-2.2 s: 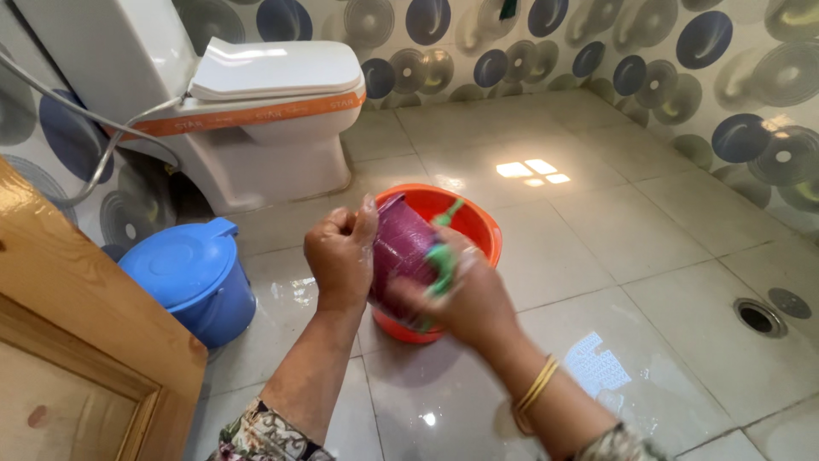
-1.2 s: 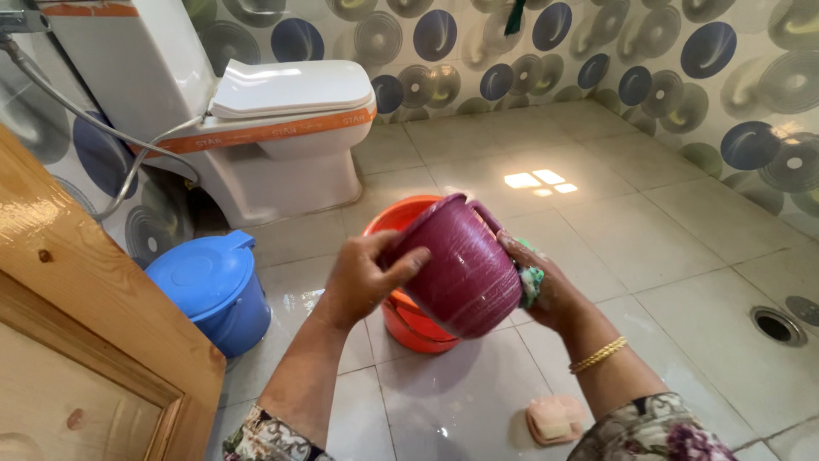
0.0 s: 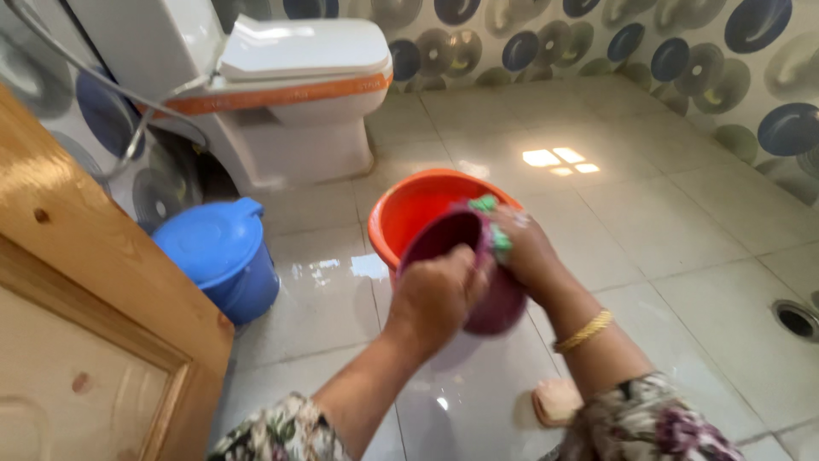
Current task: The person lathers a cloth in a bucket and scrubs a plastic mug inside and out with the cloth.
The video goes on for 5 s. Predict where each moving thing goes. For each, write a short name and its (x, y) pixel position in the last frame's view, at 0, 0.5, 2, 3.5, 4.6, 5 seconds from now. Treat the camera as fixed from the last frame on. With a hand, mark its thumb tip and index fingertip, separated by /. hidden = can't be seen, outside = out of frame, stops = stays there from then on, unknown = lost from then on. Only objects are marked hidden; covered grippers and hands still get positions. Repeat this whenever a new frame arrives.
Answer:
purple plastic mug: (471, 269) (465, 270) (475, 293) (487, 287) (493, 276) (442, 253)
green cloth: (494, 228) (492, 219) (476, 241) (490, 227) (543, 255) (451, 246)
left hand: (489, 266)/(469, 273) (499, 273)/(476, 290) (454, 240)/(437, 263) (477, 248)/(460, 265) (477, 240)/(446, 260) (424, 215)/(439, 224)
right hand: (485, 219)/(478, 216) (480, 222)/(476, 226) (471, 229)/(467, 226) (477, 233)/(474, 215) (508, 223)/(483, 224) (448, 265)/(458, 228)

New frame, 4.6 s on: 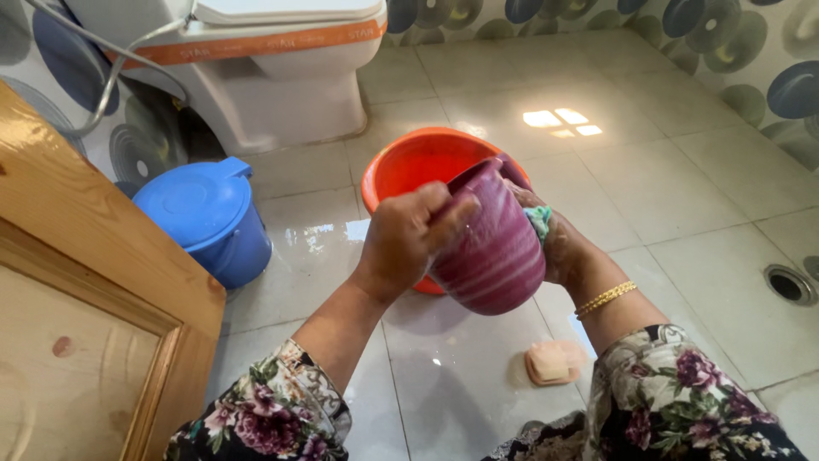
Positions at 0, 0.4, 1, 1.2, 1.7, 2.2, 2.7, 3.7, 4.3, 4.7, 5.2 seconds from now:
purple plastic mug: (486, 243) (435, 222) (463, 204) (462, 228) (490, 239) (447, 243) (450, 239) (428, 253) (452, 241) (460, 254) (464, 265)
green cloth: (539, 223) (443, 213) (437, 194) (465, 258) (564, 253) (468, 219) (483, 208) (440, 212) (504, 185) (504, 199) (524, 221)
left hand: (470, 206)/(438, 228) (416, 182)/(432, 192) (406, 184)/(427, 204) (455, 198)/(454, 219) (471, 206)/(464, 220) (434, 172)/(414, 214) (413, 179)/(406, 221) (403, 169)/(405, 210) (406, 172)/(412, 211) (451, 192)/(415, 227) (445, 198)/(420, 237)
right hand: (503, 190)/(478, 192) (439, 232)/(450, 194) (430, 238)/(429, 193) (463, 212)/(465, 219) (525, 211)/(508, 220) (478, 209)/(482, 187) (476, 181)/(474, 169) (446, 199)/(456, 192) (520, 166)/(509, 151) (486, 181)/(487, 175) (505, 159)/(490, 176)

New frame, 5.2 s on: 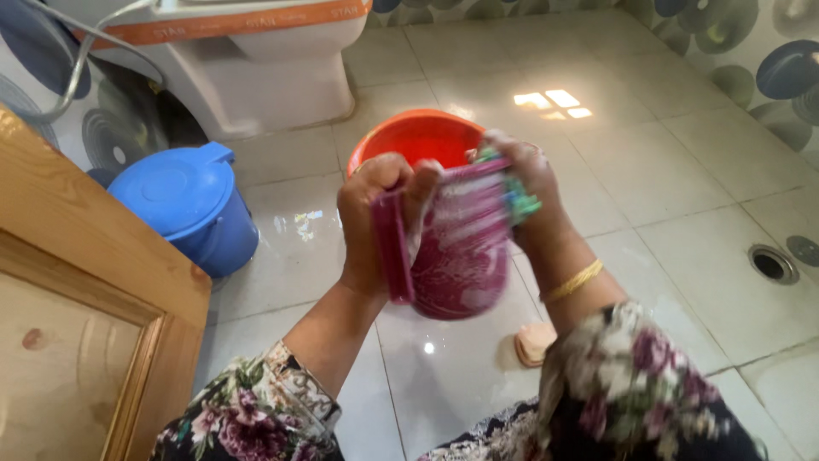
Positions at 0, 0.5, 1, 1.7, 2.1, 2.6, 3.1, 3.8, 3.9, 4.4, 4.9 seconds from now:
purple plastic mug: (454, 241) (459, 239) (436, 203) (434, 195) (394, 189) (410, 185) (431, 174) (414, 194) (462, 233) (420, 196) (422, 191)
green cloth: (517, 195) (519, 191) (506, 180) (504, 192) (455, 213) (487, 190) (460, 248) (447, 185) (496, 155) (433, 170) (438, 198)
left hand: (434, 169)/(408, 212) (430, 145)/(422, 199) (364, 130)/(379, 181) (359, 151)/(384, 187) (338, 132)/(357, 154) (343, 135)/(362, 169) (374, 127)/(383, 152) (400, 161)/(404, 165) (447, 173)/(435, 200) (405, 138)/(405, 180) (396, 139)/(397, 164)
right hand: (497, 128)/(481, 147) (512, 132)/(490, 143) (541, 130)/(508, 137) (486, 165)/(487, 157) (426, 222)/(433, 169) (462, 171)/(469, 160) (502, 167)/(463, 158) (431, 198)/(452, 153) (470, 157)/(483, 139) (422, 204)/(437, 149) (404, 244)/(412, 183)

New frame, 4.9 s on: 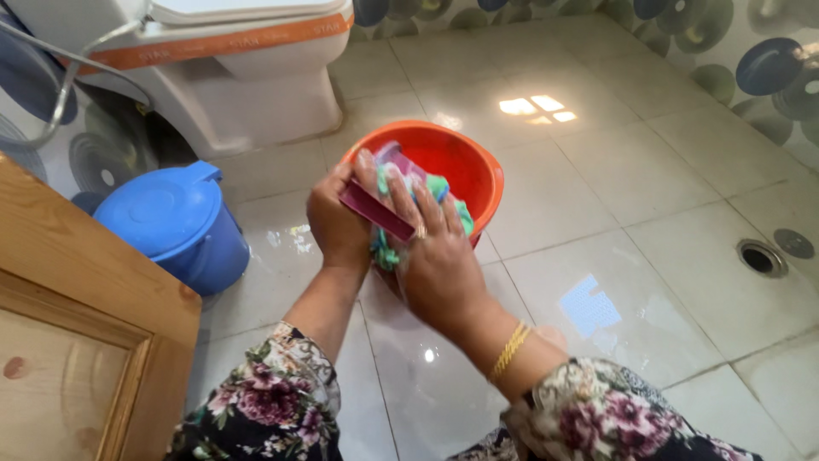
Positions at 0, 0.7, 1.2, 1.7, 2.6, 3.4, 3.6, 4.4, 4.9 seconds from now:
purple plastic mug: (397, 199) (385, 194) (419, 223) (398, 202) (433, 197) (449, 235) (422, 224) (427, 232) (436, 250)
green cloth: (412, 205) (403, 203) (479, 177) (470, 201) (505, 198) (453, 174) (414, 207) (466, 159) (487, 183)
left hand: (367, 150)/(371, 174) (352, 143)/(355, 177) (356, 155)/(368, 191) (331, 136)/(337, 177) (397, 179)/(398, 170) (415, 169)/(415, 206) (399, 161)/(398, 199) (360, 147)/(372, 201) (373, 153)/(368, 214)
right hand: (383, 251)/(384, 192) (377, 235)/(383, 190) (452, 165)/(434, 160) (433, 188)/(424, 185) (521, 152)/(483, 167) (455, 181)/(457, 159) (432, 201)/(427, 162) (462, 163)/(441, 165) (465, 180)/(445, 179)

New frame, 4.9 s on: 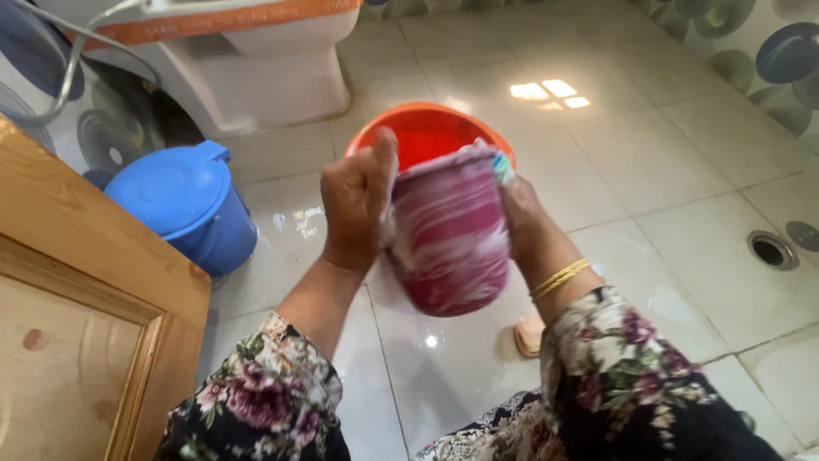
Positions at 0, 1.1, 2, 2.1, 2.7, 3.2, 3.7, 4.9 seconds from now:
purple plastic mug: (450, 233) (458, 216) (393, 173) (402, 177) (436, 218) (430, 216) (454, 203) (451, 175)
green cloth: (502, 168) (488, 149) (415, 215) (454, 181) (478, 172) (444, 187) hidden (443, 155)
left hand: (389, 131)/(382, 195) (435, 166)/(406, 202) (362, 108)/(358, 146) (365, 109)/(364, 144) (411, 134)/(396, 177) (414, 137)/(394, 182) (433, 145)/(400, 168) (431, 157)/(431, 177)
right hand: (479, 163)/(459, 162) (462, 151)/(451, 149) (390, 242)/(418, 156) (399, 208)/(438, 126) (428, 186)/(446, 159) (392, 213)/(455, 135) (489, 160)/(446, 173) (456, 156)/(455, 145)

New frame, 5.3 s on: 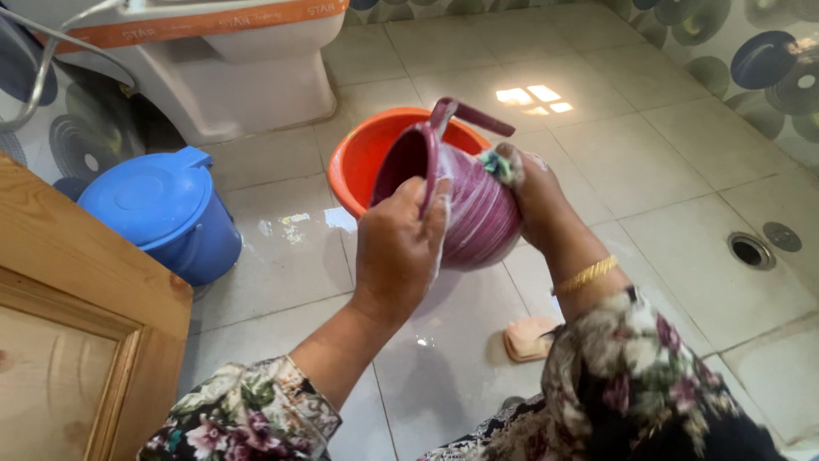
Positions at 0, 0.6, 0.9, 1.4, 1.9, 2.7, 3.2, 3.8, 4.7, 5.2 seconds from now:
purple plastic mug: (454, 202) (451, 194) (433, 190) (416, 232) (417, 231) (427, 227) (421, 227) (424, 236) (413, 204) (405, 213)
green cloth: (498, 165) (514, 172) (495, 196) (439, 212) (459, 210) (459, 191) (461, 198) (457, 165) (491, 258) (463, 259)
left hand: (435, 186)/(424, 215) (413, 175)/(402, 204) (406, 165)/(384, 152) (429, 180)/(403, 191) (406, 168)/(391, 182) (409, 161)/(394, 182) (408, 163)/(387, 176) (436, 178)/(405, 192) (429, 179)/(397, 193) (402, 156)/(376, 173)
right hand: (470, 154)/(456, 143) (499, 147)/(469, 153) (503, 155)/(475, 160) (441, 185)/(450, 147) (448, 183)/(465, 180) (440, 178)/(453, 166) (438, 183)/(448, 159) (449, 180)/(466, 167) (474, 177)/(474, 210) (462, 205)/(441, 199)

